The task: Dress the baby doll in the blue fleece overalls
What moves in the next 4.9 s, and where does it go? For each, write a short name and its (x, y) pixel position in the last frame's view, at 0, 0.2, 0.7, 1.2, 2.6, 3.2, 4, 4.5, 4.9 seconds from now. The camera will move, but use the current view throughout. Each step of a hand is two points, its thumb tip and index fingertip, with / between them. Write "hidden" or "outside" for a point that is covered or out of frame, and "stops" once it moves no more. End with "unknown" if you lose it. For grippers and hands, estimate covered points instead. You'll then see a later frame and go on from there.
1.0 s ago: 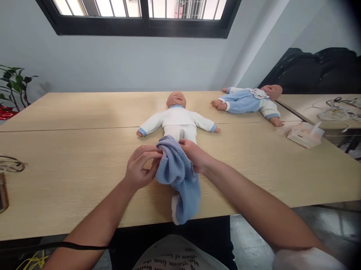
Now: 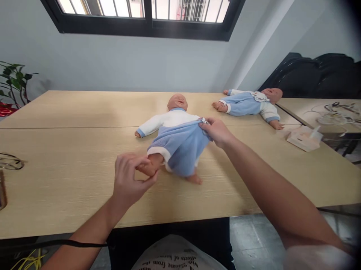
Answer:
baby doll with white top: (176, 132) (178, 135) (181, 137) (190, 140) stops
blue fleece overalls: (180, 147) (181, 150) (181, 153) (188, 159) (191, 160) (191, 159) (191, 156) (192, 157) (191, 154)
left hand: (155, 167)/(147, 161) (159, 187)/(155, 185) (160, 195)/(158, 187) (200, 148)/(196, 142) (203, 145)/(198, 141) (194, 135)/(190, 136) (197, 133)/(196, 133) (201, 153)/(194, 153) (198, 142)/(195, 144)
right hand: (197, 124)/(196, 122) (189, 123)/(191, 119) (197, 136)/(195, 133) (207, 148)/(202, 139) (202, 149)/(198, 148) (201, 151)/(200, 149) (204, 151)/(195, 145) (206, 142)/(198, 139) (203, 148)/(197, 143)

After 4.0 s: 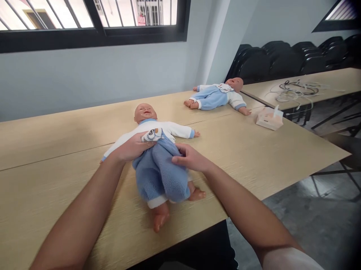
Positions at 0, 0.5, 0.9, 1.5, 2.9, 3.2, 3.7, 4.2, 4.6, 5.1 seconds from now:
blue fleece overalls: (161, 168) (161, 169) (160, 166) (160, 167) (171, 188) (175, 186) (167, 166) (170, 164) (171, 162) (167, 150)
left hand: (160, 141)/(164, 139) (170, 163)/(165, 162) (163, 151)/(165, 152) (163, 147)/(167, 148) (168, 188)/(184, 177) (170, 187)/(182, 184) (159, 172)/(153, 176) (171, 178)/(168, 171) (171, 179)/(165, 164) (175, 187)/(174, 180)
right hand: (171, 160)/(164, 153) (172, 149)/(166, 146) (170, 156)/(165, 151) (167, 168)/(161, 157) (195, 147)/(188, 154) (178, 147)/(175, 133) (168, 159)/(172, 143) (172, 153)/(174, 144) (185, 137)/(167, 143) (176, 131)/(174, 133)

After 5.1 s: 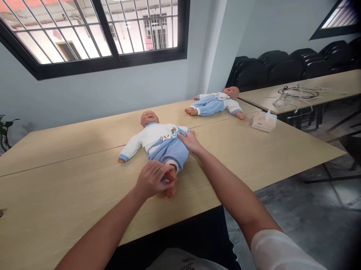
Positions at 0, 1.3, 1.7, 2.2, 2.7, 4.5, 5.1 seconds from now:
baby doll with white top: (160, 145) (164, 145) (162, 146) (161, 147) (156, 144) (159, 151) (156, 151)
blue fleece overalls: (169, 150) (172, 155) (171, 158) (169, 156) (167, 149) (168, 159) (155, 163)
left hand: (174, 176)/(172, 169) (183, 171)/(184, 172) (159, 147)/(157, 147) (149, 165)/(150, 165) (159, 152)/(155, 146) (150, 154)/(152, 156) (133, 182)/(126, 172)
right hand: (176, 133)/(175, 135) (197, 177)/(196, 175) (198, 180)/(196, 174) (177, 188)/(175, 178) (185, 153)/(184, 154) (163, 202)/(170, 197) (178, 170)/(179, 163)

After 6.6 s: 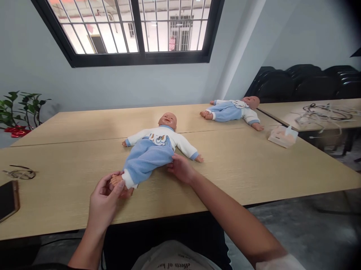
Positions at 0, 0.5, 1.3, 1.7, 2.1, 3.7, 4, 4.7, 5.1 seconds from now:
baby doll with white top: (157, 146) (156, 148) (157, 149) (158, 149) (160, 151) (169, 147) (168, 147) (170, 144) (171, 146)
blue fleece overalls: (150, 156) (145, 158) (151, 161) (151, 161) (151, 161) hidden hidden (171, 153) (172, 154)
left hand: (123, 178)/(120, 173) (108, 180)/(107, 173) (147, 217)/(142, 204) (127, 196)/(121, 184) (127, 194)/(127, 213) (174, 190)/(183, 194) (171, 186)/(181, 190) (167, 184)/(165, 180) (157, 213)/(159, 196)
right hand: (171, 156)/(168, 155) (167, 162)/(170, 161) (162, 170)/(161, 165) (154, 179)/(157, 175) (153, 187)/(152, 177) unknown

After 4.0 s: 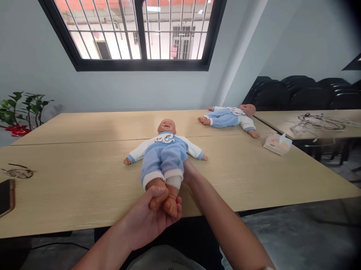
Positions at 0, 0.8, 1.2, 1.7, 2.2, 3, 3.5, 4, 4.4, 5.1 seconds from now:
blue fleece overalls: hidden (168, 156) (169, 158) (170, 161) (169, 158) (168, 159) (168, 161) (167, 161) (166, 159) (164, 163)
left hand: (165, 188)/(174, 192) (162, 186)/(160, 183) (151, 215)/(154, 198) (160, 137)/(160, 137) (158, 135)/(158, 137) (152, 139)/(152, 140) (150, 141)/(149, 142) (147, 142)/(148, 143) (146, 142)/(146, 143) (143, 139)/(141, 138)

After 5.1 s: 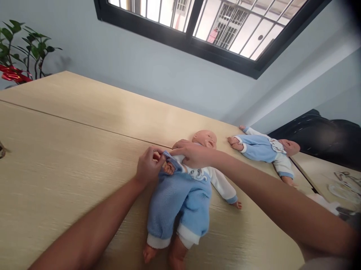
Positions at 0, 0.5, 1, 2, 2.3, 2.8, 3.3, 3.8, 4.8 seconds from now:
baby doll with white top: (187, 182) (186, 183) (186, 180) (184, 176) (183, 174) (180, 174) (180, 176) (180, 176) (183, 177)
blue fleece overalls: (182, 198) (180, 200) (180, 196) (177, 189) (176, 189) (175, 192) (175, 194) (179, 198) (190, 199)
left hand: (163, 154)/(161, 152) (165, 154)/(164, 154) (169, 156)/(162, 165) (152, 152)/(143, 161) (152, 153)/(143, 162) (149, 152)/(142, 157) (197, 156)/(194, 150) (213, 167)/(213, 166) (214, 161)/(216, 163)
right hand: (184, 159)/(167, 158) (180, 159)/(177, 156) (170, 149)/(171, 154) (186, 144)/(193, 146) (188, 141)/(194, 148) (200, 168)/(201, 173) (209, 175)/(207, 174) (216, 181)/(218, 177) (219, 177)/(213, 168)

